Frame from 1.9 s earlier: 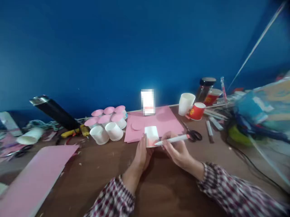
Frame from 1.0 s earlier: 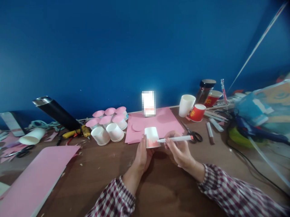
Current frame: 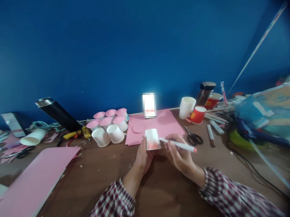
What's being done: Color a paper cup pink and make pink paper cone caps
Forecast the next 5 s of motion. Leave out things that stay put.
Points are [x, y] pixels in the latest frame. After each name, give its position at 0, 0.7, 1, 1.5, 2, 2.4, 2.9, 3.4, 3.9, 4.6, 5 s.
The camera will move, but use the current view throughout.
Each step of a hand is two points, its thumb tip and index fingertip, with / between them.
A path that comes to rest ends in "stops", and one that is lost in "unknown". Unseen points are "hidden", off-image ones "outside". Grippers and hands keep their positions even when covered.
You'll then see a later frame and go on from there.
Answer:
white marker with pink end: [178, 145] [177, 147] [176, 147] [175, 148] [174, 148] [173, 148] [174, 147] [173, 147] [173, 147] [174, 150] [175, 150]
right hand: [169, 141]/[166, 141] [167, 143]/[165, 142] [166, 145]/[165, 142] [165, 145]/[164, 144] stops

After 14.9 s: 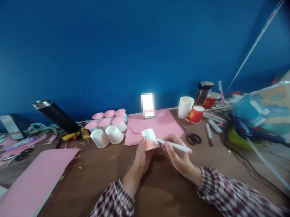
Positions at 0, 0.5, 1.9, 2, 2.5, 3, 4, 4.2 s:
right hand: [166, 142]/[164, 142] [165, 142]/[163, 143] [164, 143]/[162, 144] [163, 143]/[162, 147] [164, 144]/[162, 146] [163, 144]/[162, 148] stops

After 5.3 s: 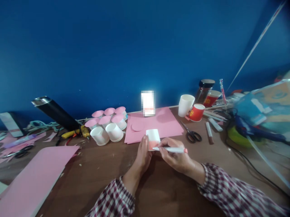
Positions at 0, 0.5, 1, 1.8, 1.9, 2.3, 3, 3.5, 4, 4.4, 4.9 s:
white marker with pink end: [170, 149] [174, 142] stops
right hand: [160, 147]/[160, 150] [165, 139]/[164, 142] stops

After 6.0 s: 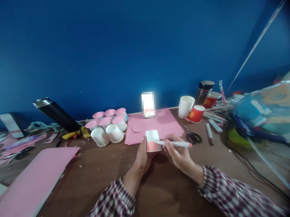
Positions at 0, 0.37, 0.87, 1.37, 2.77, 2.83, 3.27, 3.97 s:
white paper cup with pink coloring: [153, 141] [153, 141] [153, 141] hidden [150, 133] [150, 133] [151, 133] [152, 139]
white marker with pink end: [174, 143] [174, 144] [174, 145] [175, 144] [168, 143] [168, 143] [168, 142] [167, 144]
right hand: [165, 140]/[165, 144] [165, 141]/[164, 145] [164, 142]/[164, 146] [167, 138]/[167, 145] [162, 141]/[159, 135] stops

